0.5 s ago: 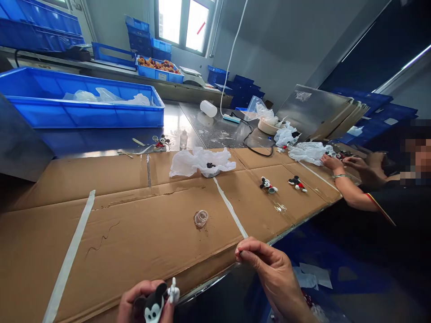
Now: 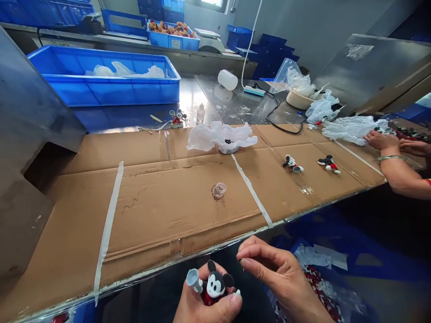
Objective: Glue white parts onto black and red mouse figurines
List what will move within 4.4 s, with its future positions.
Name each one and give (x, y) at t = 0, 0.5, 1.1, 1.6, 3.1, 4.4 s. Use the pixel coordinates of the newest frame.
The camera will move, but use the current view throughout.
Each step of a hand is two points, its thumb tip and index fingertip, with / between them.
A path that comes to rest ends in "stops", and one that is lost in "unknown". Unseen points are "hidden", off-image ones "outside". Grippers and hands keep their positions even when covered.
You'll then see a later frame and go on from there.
mouse figurine with megaphone: (214, 289) (198, 281) (198, 282) (198, 279) (189, 235) (187, 238)
tiny black nose piece: (240, 262) (232, 270) (232, 272) (231, 271) (228, 186) (222, 189)
left hand: (243, 292)/(231, 290) (228, 268)/(215, 268) (229, 270)/(212, 268) (227, 266)/(211, 266) (191, 241)/(177, 219) (189, 243)/(175, 220)
right hand: (240, 258)/(240, 263) (234, 266)/(232, 274) (234, 266)/(229, 273) (231, 265)/(231, 275) (231, 181)/(229, 187) (224, 186)/(226, 193)

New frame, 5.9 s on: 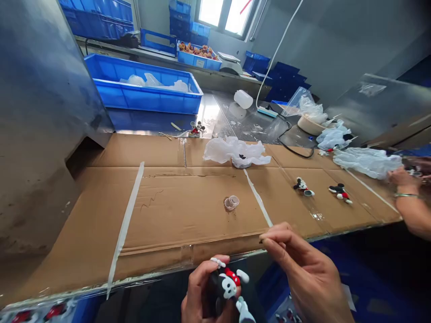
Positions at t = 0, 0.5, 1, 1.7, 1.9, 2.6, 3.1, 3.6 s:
mouse figurine with megaphone: hidden (231, 313) (234, 317) outside stops
tiny black nose piece: (261, 240) (245, 308) (250, 313) (254, 322) (253, 322) (250, 318) hidden hidden
right hand: (263, 238)/(263, 247) (252, 306)/(247, 319) (255, 309)/outside (259, 319)/outside (261, 319)/outside (260, 315)/outside (252, 315)/outside (254, 317)/outside

